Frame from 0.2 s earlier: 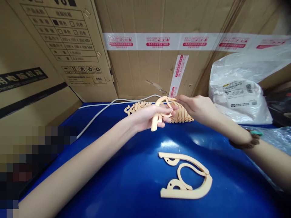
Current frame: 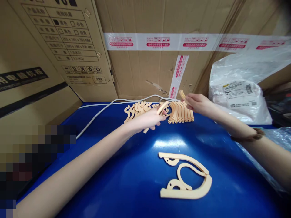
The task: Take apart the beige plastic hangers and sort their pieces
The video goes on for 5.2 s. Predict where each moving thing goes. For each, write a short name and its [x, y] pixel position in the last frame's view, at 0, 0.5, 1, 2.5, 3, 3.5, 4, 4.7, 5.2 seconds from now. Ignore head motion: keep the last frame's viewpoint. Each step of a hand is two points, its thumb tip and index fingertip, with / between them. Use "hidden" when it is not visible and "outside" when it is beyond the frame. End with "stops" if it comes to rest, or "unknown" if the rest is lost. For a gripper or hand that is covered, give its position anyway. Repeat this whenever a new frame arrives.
beige folding hanger: [160, 110] [157, 106] [155, 109] hidden [169, 109] [168, 99] [207, 114] [163, 103] [175, 103]
curved beige hanger arm: [184, 98] [187, 107] [186, 108] [187, 109] hidden hidden hidden hidden hidden
left hand: [168, 120]/[166, 115] [166, 112]/[164, 111] [162, 96]/[163, 110] unknown
right hand: [182, 99]/[181, 104] [182, 105]/[182, 102] [179, 103]/[180, 100] [177, 104]/[177, 102] [169, 109]/[168, 109] [181, 103]/[178, 103] [187, 93]/[184, 97] [178, 104]/[179, 100] [176, 103]/[178, 111]

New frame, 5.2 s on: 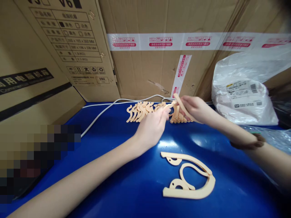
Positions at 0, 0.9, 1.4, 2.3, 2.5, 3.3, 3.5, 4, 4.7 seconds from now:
beige folding hanger: [178, 103] [186, 110] [185, 110] hidden hidden hidden hidden hidden hidden
beige folding hanger: [193, 176] [193, 176] [193, 176] [183, 161] [183, 148] [211, 119] [207, 117] [167, 107] [159, 104]
small beige hanger end piece: [169, 107] [129, 111] [131, 111] hidden hidden hidden hidden hidden hidden
small beige hanger end piece: hidden hidden hidden hidden [164, 117] [133, 105] [130, 112] hidden hidden
left hand: [167, 106]/[166, 118] [133, 111]/[128, 107] [135, 106]/[135, 101] [163, 127]/[164, 129] [166, 121]/[166, 119] [133, 98]/[132, 103] [133, 104]/[130, 103] [163, 109]/[158, 107] [165, 112]/[165, 108]
right hand: [179, 102]/[181, 110] [188, 109]/[184, 111] [186, 112]/[180, 107] [170, 133]/[171, 133] [168, 125]/[171, 126] [181, 100]/[177, 103] [186, 99]/[180, 98] [183, 102]/[189, 98] [176, 109]/[176, 103]

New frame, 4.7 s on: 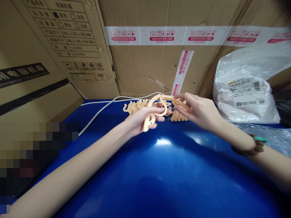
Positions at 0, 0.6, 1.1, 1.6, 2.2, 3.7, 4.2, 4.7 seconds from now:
beige folding hanger: [159, 102] [161, 116] [162, 114] [162, 113] [170, 108] [173, 103] [203, 86] [192, 109]
curved beige hanger arm: hidden [185, 102] [192, 107] [192, 108] hidden hidden hidden hidden
small beige hanger end piece: hidden hidden hidden hidden hidden [167, 106] [134, 103] [131, 108]
left hand: [166, 110]/[166, 106] [159, 129]/[164, 120] [165, 124]/[166, 120] [169, 109]/[166, 118] [164, 100]/[153, 113] [169, 111]/[173, 112] [134, 99]/[137, 103] [134, 103]/[129, 103]
right hand: [177, 107]/[177, 100] [185, 101]/[182, 107] [188, 101]/[188, 103] [187, 99]/[187, 100] [175, 104]/[174, 108] [179, 107]/[178, 110] [199, 84]/[197, 89] [195, 111]/[190, 111]

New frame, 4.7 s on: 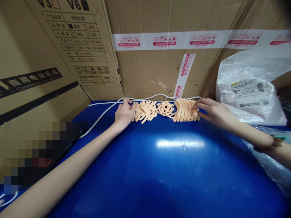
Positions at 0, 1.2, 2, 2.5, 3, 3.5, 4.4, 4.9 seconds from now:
left hand: [137, 104]/[133, 104] [166, 141]/[157, 116] [172, 157]/[166, 130] stops
right hand: [197, 112]/[192, 111] [186, 124]/[179, 118] [175, 151]/[168, 131] [175, 151]/[168, 131] [175, 150]/[168, 132] [174, 150]/[167, 132] [174, 150]/[167, 132] [176, 132]/[173, 129]

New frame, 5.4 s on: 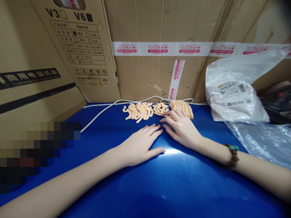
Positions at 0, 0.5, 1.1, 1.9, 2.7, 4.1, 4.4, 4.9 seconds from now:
beige hanger hook: hidden hidden [166, 113] [164, 122] [166, 133] [165, 135] [167, 137] [167, 138]
right hand: [164, 124]/[161, 122] [164, 125]/[161, 120] [164, 124]/[162, 119] [181, 126]/[172, 127] [173, 137]/[169, 137] [188, 109]/[187, 107] [183, 102]/[193, 99] [183, 105]/[189, 101]

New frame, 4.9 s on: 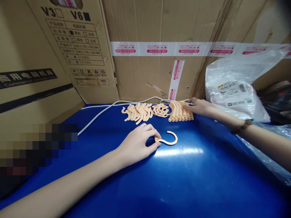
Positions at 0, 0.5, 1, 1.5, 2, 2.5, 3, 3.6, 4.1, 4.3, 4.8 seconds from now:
beige hanger hook: [168, 140] [169, 142] [175, 156] [175, 156] [175, 156] [174, 157] [179, 137] [182, 121] [177, 118] [177, 119] [176, 123]
curved beige hanger arm: [188, 109] [193, 102] [170, 129] [167, 134] [166, 135] [167, 135] [169, 136] [173, 137] [166, 138] [161, 134] [132, 130]
curved beige hanger arm: [191, 108] [195, 101] [171, 126] [167, 131] [167, 132] [170, 133] stops
left hand: [160, 142]/[161, 142] [161, 146]/[163, 145] [165, 144]/[162, 143] [158, 136]/[157, 133] [158, 137]/[156, 133] [158, 135]/[156, 131] [159, 139]/[155, 136] [159, 140]/[155, 139] [154, 123]/[153, 123] [151, 118]/[152, 118] [139, 108]/[144, 118]
right hand: [183, 106]/[189, 102] [190, 100]/[191, 99] [176, 132]/[170, 128] [171, 137]/[165, 132] [174, 138]/[167, 134] [172, 160]/[170, 152] [182, 140]/[176, 141] [187, 118]/[178, 117] [178, 126]/[185, 124] [177, 127]/[182, 119] [175, 130]/[175, 128]

